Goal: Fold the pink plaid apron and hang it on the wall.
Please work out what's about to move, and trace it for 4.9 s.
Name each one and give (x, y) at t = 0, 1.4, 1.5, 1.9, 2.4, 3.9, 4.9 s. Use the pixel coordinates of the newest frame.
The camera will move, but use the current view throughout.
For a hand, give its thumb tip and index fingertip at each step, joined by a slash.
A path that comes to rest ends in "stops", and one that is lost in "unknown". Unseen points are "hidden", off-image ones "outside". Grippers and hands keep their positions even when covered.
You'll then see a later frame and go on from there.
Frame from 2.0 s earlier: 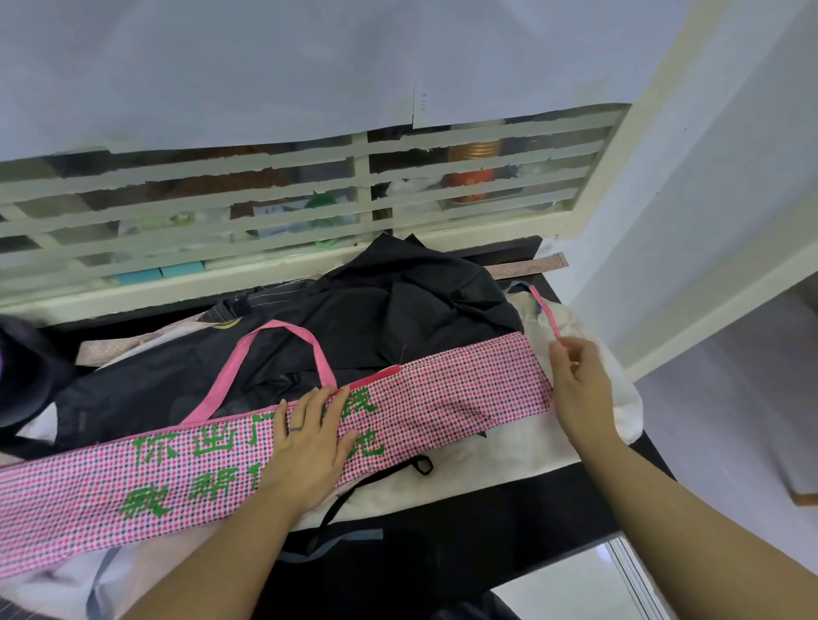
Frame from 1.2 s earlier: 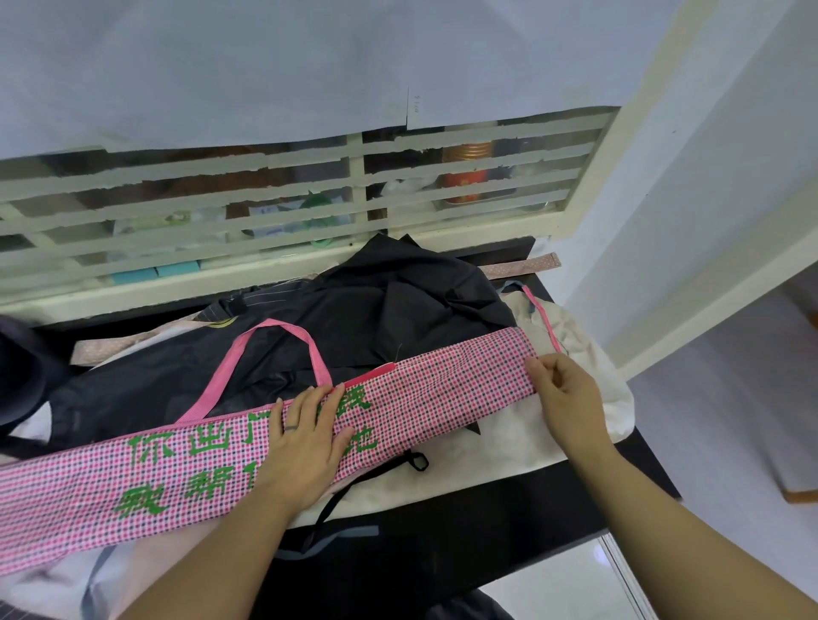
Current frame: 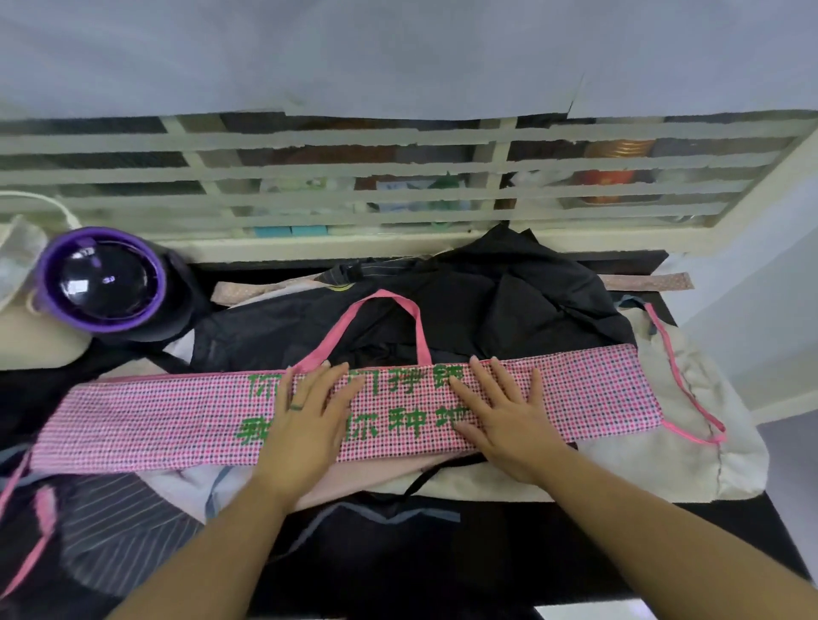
pink plaid apron: (364, 412) (341, 409) (343, 409) (342, 405) (378, 403) (365, 403) (361, 407)
left hand: (344, 407)/(356, 377) (157, 418)/(120, 443) (147, 411)/(129, 427) (135, 394)/(102, 406) (341, 438)/(360, 404) (364, 440)/(348, 407) (374, 441)/(356, 380)
right hand: (460, 423)/(450, 373) (392, 386)/(406, 397) (389, 383)/(405, 400) (387, 380)/(409, 389) (387, 385)/(405, 390) (570, 340)/(549, 307) (484, 398)/(483, 393)

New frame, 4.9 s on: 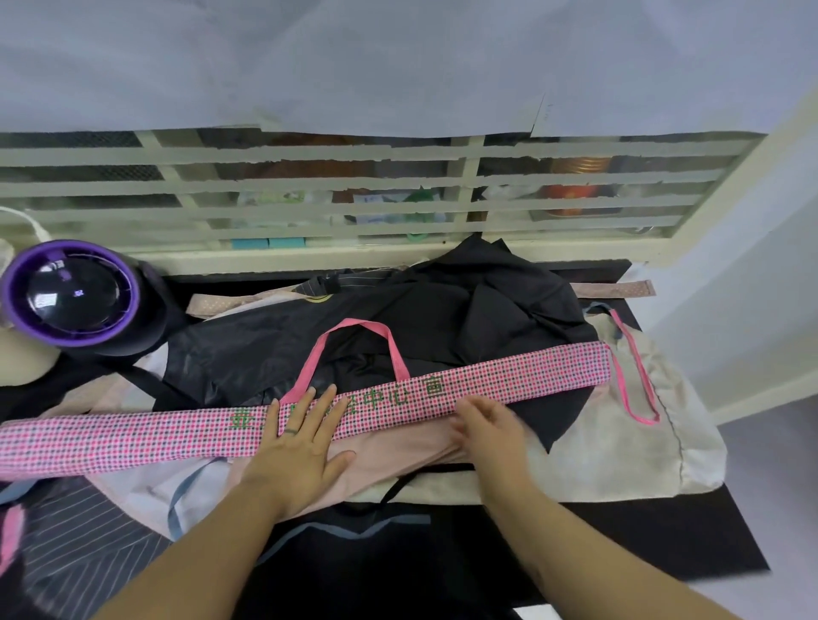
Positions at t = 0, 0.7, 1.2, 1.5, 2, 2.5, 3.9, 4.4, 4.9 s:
pink plaid apron: (339, 415) (337, 410) (291, 423) (250, 420) (238, 414) (213, 432) (222, 438) (210, 421) (246, 363)
left hand: (352, 448)/(335, 389) (364, 450)/(366, 395) (237, 498)/(262, 453) (163, 495)/(189, 436) (238, 409)/(207, 399) (135, 443)/(131, 431) (95, 445)/(82, 433) (73, 442)/(70, 430) (134, 421)/(124, 402)
right hand: (459, 403)/(458, 399) (377, 374)/(368, 401) (323, 427)/(310, 398) (300, 453)/(280, 425) (313, 470)/(278, 432) (331, 470)/(249, 412) (347, 433)/(336, 377) (275, 390)/(273, 389) (263, 316)/(264, 305)

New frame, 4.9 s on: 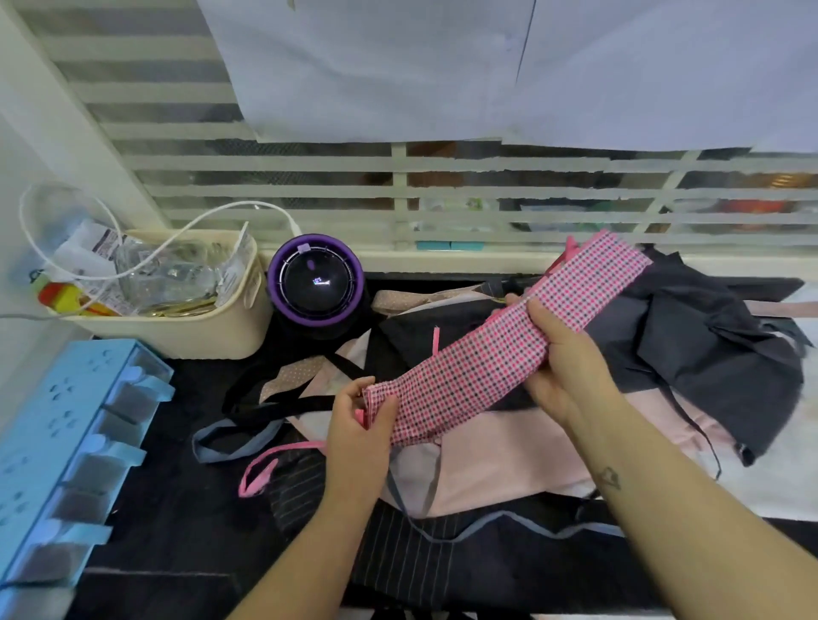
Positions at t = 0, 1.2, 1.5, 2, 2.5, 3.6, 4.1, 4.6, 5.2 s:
pink plaid apron: (498, 348) (627, 115) (578, 182) (589, 194) (495, 141) (527, 86) (631, 129) (629, 149) (548, 227)
left hand: (390, 393)/(377, 376) (617, 146)/(624, 173) (552, 37)/(582, 108) outside/(636, 97) (519, 89)/(523, 110) (410, 29)/outside (728, 251)/outside (624, 235)/(618, 9) (578, 119)/(575, 116)
right hand: (523, 306)/(514, 297) (630, 25)/outside (588, 96)/(559, 6) (571, 121)/(540, 70) (603, 39)/(556, 46) (613, 67)/(572, 60) (609, 71)/(597, 53) (602, 105)/(585, 96) (620, 103)/(620, 73)

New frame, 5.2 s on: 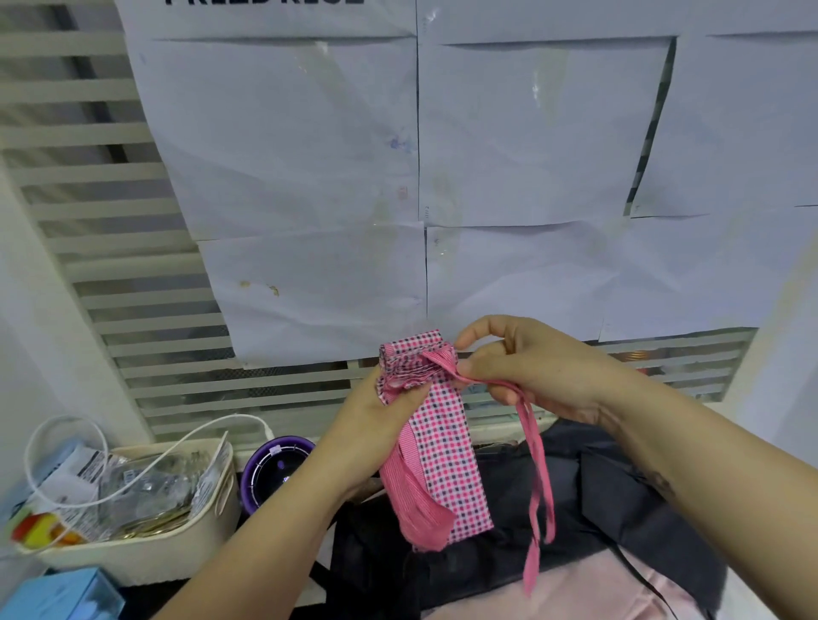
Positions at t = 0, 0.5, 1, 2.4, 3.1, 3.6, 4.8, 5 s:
pink plaid apron: (435, 441) (431, 440) (434, 437) (435, 418) (420, 412) (446, 417) (467, 414) (469, 414)
left hand: (437, 379)/(443, 368) (441, 396)/(420, 314) (435, 401)/(462, 367) (417, 397)/(448, 334) (402, 355)/(394, 316) (428, 338)/(430, 321) (425, 335)/(437, 326) (420, 331)/(429, 339)
right hand: (455, 372)/(452, 357) (454, 363)/(457, 362) (465, 364)/(471, 372) (430, 388)/(455, 396) (456, 428)/(431, 376) (412, 378)/(408, 384) (440, 377)/(427, 372) (438, 382)/(426, 379)

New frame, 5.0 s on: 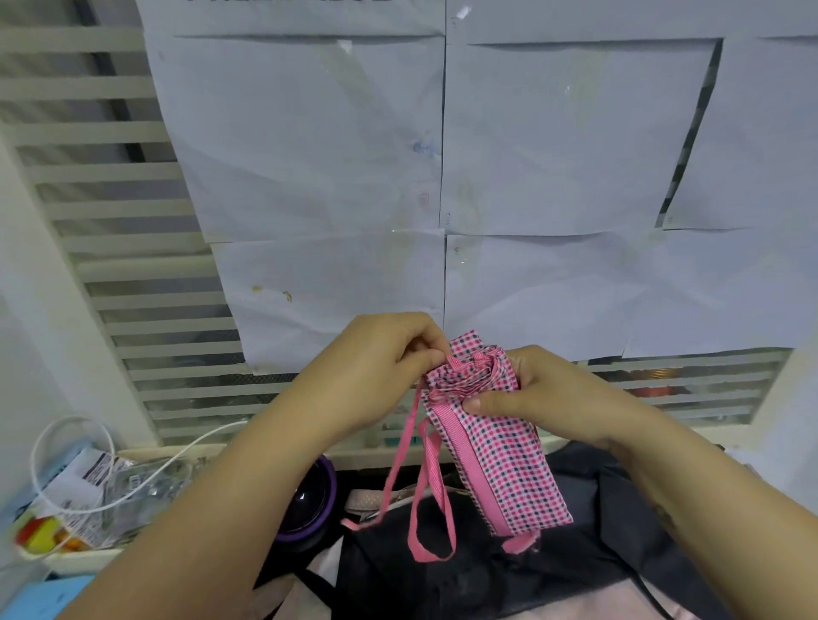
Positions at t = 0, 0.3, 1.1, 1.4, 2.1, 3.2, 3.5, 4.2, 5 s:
pink plaid apron: (495, 441) (490, 429) (491, 417) (492, 420) (501, 424) (519, 441) (527, 466) (510, 458) (433, 435)
left hand: (443, 348)/(453, 359) (444, 346)/(450, 352) (435, 380)/(453, 363) (443, 382)/(455, 375) (438, 381)/(452, 377) (451, 453)/(460, 442) (400, 399)/(405, 379) (429, 393)/(443, 405) (430, 404)/(445, 406)
right hand: (461, 405)/(448, 400) (457, 400)/(443, 391) (476, 372)/(454, 363) (476, 371)/(454, 364) (487, 374)/(453, 368) (511, 367)/(481, 373) (515, 406)/(482, 404) (493, 386)/(468, 396) (484, 431)/(475, 423)

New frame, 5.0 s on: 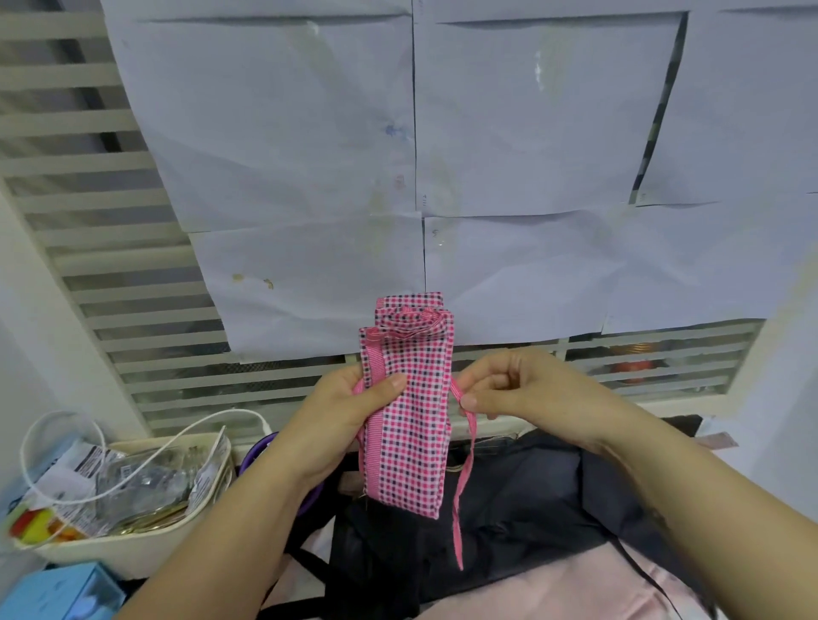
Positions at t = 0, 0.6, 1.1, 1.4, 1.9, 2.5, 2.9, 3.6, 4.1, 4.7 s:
pink plaid apron: (409, 409) (421, 412) (404, 406) (407, 437) (465, 549) (484, 590) (489, 561) outside outside outside
left hand: (405, 380)/(421, 382) (411, 383)/(429, 381) (392, 383)/(408, 372) (401, 407)/(416, 402) (460, 514)/(468, 510) (414, 609)/outside (417, 571)/(412, 603) outside (459, 618)/(472, 601) (476, 611)/outside
right hand: (458, 404)/(449, 396) (416, 399)/(394, 400) (414, 406)/(418, 450) (450, 383)/(469, 423) (454, 502)/(441, 510) (468, 560)/(452, 568) (477, 546)/(457, 548) (452, 599)/(448, 609) (490, 616)/(512, 618) (477, 582)/(463, 574)

